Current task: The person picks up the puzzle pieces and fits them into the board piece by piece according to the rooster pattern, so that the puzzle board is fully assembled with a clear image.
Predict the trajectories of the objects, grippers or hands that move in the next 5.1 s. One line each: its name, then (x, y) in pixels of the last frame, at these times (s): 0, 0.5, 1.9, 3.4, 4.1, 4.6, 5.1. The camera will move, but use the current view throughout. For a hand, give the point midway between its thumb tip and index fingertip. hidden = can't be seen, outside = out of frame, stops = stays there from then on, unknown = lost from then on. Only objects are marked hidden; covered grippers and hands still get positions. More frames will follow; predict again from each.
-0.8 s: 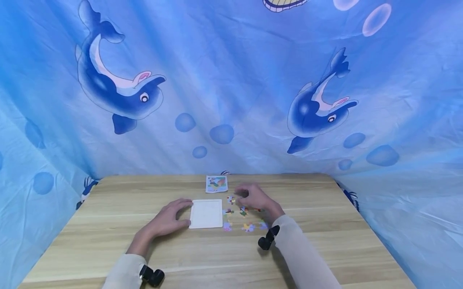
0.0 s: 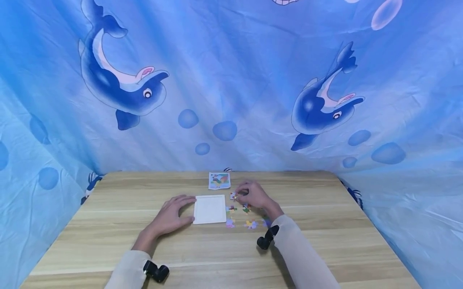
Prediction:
puzzle piece with rooster head: (234, 196) (220, 198) (201, 201) stops
right hand: (231, 198) (217, 199) (199, 203) (246, 196) (245, 197) (246, 195) (239, 193)

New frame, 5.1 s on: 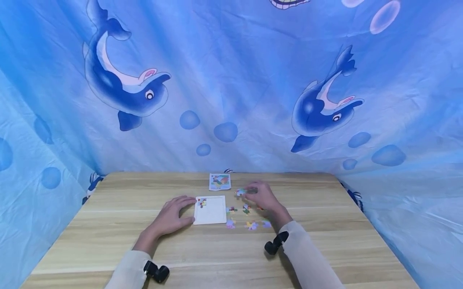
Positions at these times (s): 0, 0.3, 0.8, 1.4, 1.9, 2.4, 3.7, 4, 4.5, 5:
light blue puzzle piece: (240, 193) (232, 195) (218, 200) (210, 202) stops
right hand: (239, 194) (230, 196) (217, 199) (209, 203) (207, 203) (208, 203) (260, 195) stops

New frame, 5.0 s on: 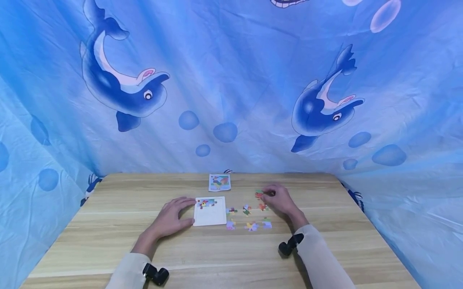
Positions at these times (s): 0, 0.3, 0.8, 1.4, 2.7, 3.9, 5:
green and red corner puzzle piece: (259, 195) (254, 195) (240, 196) (222, 200) (219, 203) stops
right hand: (258, 196) (252, 195) (238, 196) (221, 200) (216, 203) (229, 212) (229, 213)

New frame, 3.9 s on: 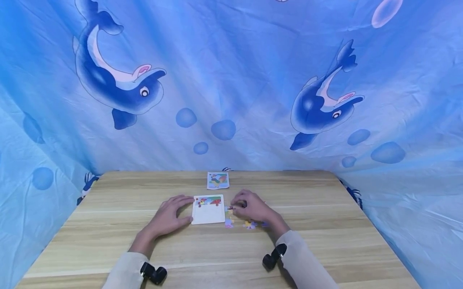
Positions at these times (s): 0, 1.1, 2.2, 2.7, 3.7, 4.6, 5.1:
puzzle piece with dark rooster breast: (229, 209) (229, 209) (213, 205) (203, 207) stops
right hand: (227, 211) (227, 212) (210, 206) (201, 209) stops

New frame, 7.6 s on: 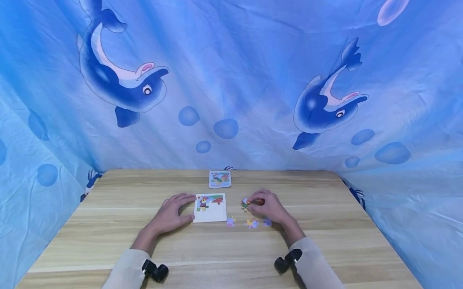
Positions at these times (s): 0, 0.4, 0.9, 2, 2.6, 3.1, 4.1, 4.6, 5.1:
puzzle piece with green and blue wing: (245, 204) (233, 205) (218, 205) (210, 206) stops
right hand: (244, 207) (231, 207) (216, 206) (208, 209) (206, 208) (206, 209) (262, 206) stops

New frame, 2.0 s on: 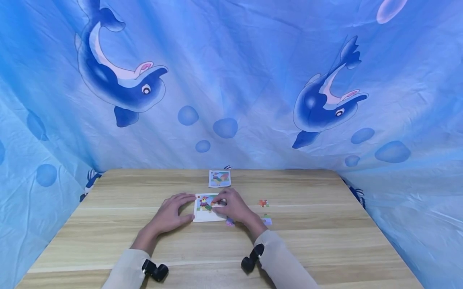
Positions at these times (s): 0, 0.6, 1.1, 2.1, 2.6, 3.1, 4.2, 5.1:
orange-red puzzle piece: (263, 203) (263, 203) (263, 203) (264, 204) (263, 204) (263, 203) (244, 199) (218, 204)
right hand: (207, 208) (206, 208) (206, 208) (262, 205) (262, 205) (262, 205) (244, 202) (220, 206)

